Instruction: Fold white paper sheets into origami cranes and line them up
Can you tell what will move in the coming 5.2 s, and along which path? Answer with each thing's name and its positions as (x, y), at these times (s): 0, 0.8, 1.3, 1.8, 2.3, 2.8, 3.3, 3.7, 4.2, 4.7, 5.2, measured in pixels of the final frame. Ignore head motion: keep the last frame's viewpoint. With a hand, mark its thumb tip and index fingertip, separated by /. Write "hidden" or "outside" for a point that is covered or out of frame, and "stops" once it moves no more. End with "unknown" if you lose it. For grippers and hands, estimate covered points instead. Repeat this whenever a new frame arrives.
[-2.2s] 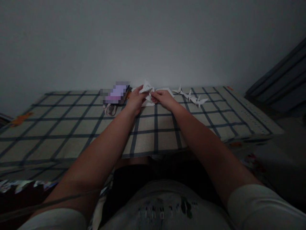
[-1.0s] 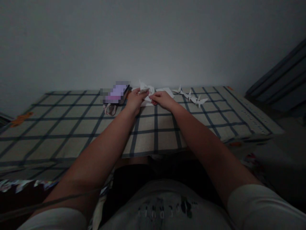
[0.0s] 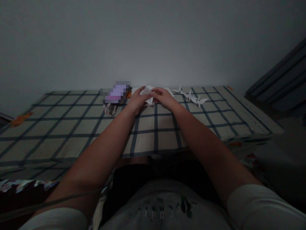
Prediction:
partly folded white paper crane: (149, 96) (149, 97) (149, 97) (149, 96) (149, 90) (151, 93) (151, 91) (151, 95) (150, 96) (150, 97) (151, 98)
left hand: (153, 95)/(148, 88) (151, 94)/(150, 95) (152, 95)/(150, 98) (151, 94)/(149, 97) (143, 86)/(148, 90) (149, 91)/(151, 92) (148, 90)/(151, 91) (149, 91)/(151, 94) (149, 92)/(148, 95) (149, 92)/(148, 95) (151, 95)/(150, 97)

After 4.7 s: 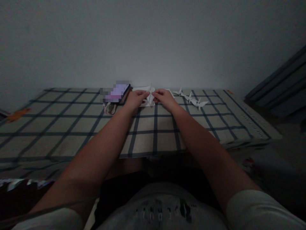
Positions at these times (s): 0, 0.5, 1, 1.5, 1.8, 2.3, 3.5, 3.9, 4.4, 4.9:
left hand: (150, 92)/(149, 96) (152, 95)/(150, 98) (153, 98)/(151, 100) (153, 97)/(151, 100) (153, 97)/(151, 99) (152, 97)/(151, 99) (152, 95)/(153, 97) (148, 91)/(150, 92) (152, 92)/(148, 84) (152, 96)/(147, 84)
right hand: (151, 93)/(153, 96) (153, 91)/(154, 94) (154, 90)/(154, 90) (153, 90)/(154, 94) (153, 89)/(153, 93) (154, 89)/(153, 91) (155, 87)/(155, 90) (151, 92)/(154, 93) stops

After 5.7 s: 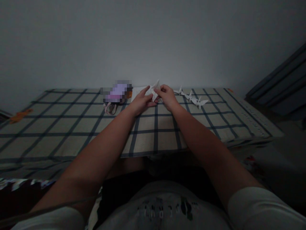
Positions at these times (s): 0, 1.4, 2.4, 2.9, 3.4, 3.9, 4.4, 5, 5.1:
partly folded white paper crane: (155, 91) (156, 90) (151, 95) (151, 97) (153, 97) (153, 98) (154, 98) (151, 97) (151, 97)
left hand: (153, 95)/(150, 86) (155, 100)/(155, 94) (151, 90)/(149, 95) (151, 91)/(150, 93) (154, 94)/(151, 97) (154, 97)/(151, 98) (154, 96)/(152, 98) (151, 91)/(150, 93) (151, 90)/(149, 92)

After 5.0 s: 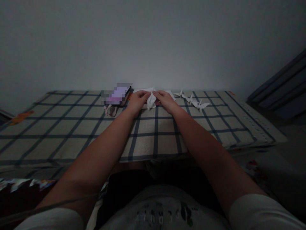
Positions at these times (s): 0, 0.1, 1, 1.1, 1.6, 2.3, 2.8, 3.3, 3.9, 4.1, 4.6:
partly folded white paper crane: (152, 100) (151, 100) (151, 94) (151, 93) (148, 96) (147, 96) (147, 97) (149, 93) (146, 99) (146, 99) (148, 101)
left hand: (151, 94)/(150, 96) (151, 93)/(150, 95) (153, 96)/(149, 100) (153, 97)/(149, 99) (151, 93)/(148, 97) (148, 88)/(145, 93) (149, 91)/(146, 94) (149, 92)/(146, 96) (148, 97)/(147, 96) (149, 96)/(148, 96) (153, 98)/(151, 99)
right hand: (151, 91)/(153, 96) (151, 93)/(154, 98) (153, 92)/(154, 95) (153, 93)/(155, 97) (149, 98)/(152, 103) (150, 101)/(151, 104) (149, 96)/(152, 103) (150, 96)/(153, 100) (151, 98)/(149, 94) (152, 99)/(149, 95) (153, 101)/(151, 99)

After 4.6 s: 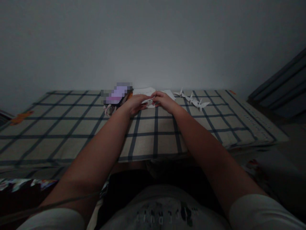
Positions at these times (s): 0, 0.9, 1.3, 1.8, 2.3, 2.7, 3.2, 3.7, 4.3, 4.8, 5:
partly folded white paper crane: (148, 100) (148, 99) (149, 99) (150, 97) (151, 97) (150, 95) (151, 99) (149, 95) (148, 95) (146, 93) (149, 95)
left hand: (153, 98)/(151, 98) (149, 97)/(148, 98) (151, 97)/(149, 98) (152, 97)/(149, 99) (152, 98)/(149, 101) (150, 97)/(147, 99) (152, 99)/(150, 100) (150, 96)/(148, 98) (151, 93)/(147, 97) (149, 93)/(146, 95) (149, 93)/(148, 92)
right hand: (153, 101)/(151, 99) (152, 98)/(150, 97) (152, 97)/(152, 97) (153, 96)/(152, 94) (153, 96)/(154, 94) (154, 92)/(156, 90) (152, 94)/(153, 97) (150, 98)/(152, 102) (149, 98)/(151, 103) (150, 99)/(151, 99) (152, 95)/(152, 95)

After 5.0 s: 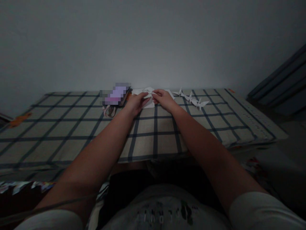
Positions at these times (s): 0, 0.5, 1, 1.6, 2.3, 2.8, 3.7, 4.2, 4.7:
left hand: (148, 93)/(147, 92) (149, 94)/(148, 92) (147, 93)/(146, 90) (149, 95)/(148, 92) (147, 92)/(146, 92) (143, 88)/(144, 91) (147, 94)/(144, 96) (149, 95)/(145, 96) (152, 95)/(148, 95)
right hand: (151, 94)/(151, 94) (151, 94)/(153, 95) (153, 94)/(151, 93) (150, 94)/(152, 98) (151, 96)/(152, 99) (150, 95)/(153, 101) (149, 101)/(149, 94) (150, 98)/(150, 99) (150, 101)/(150, 98)

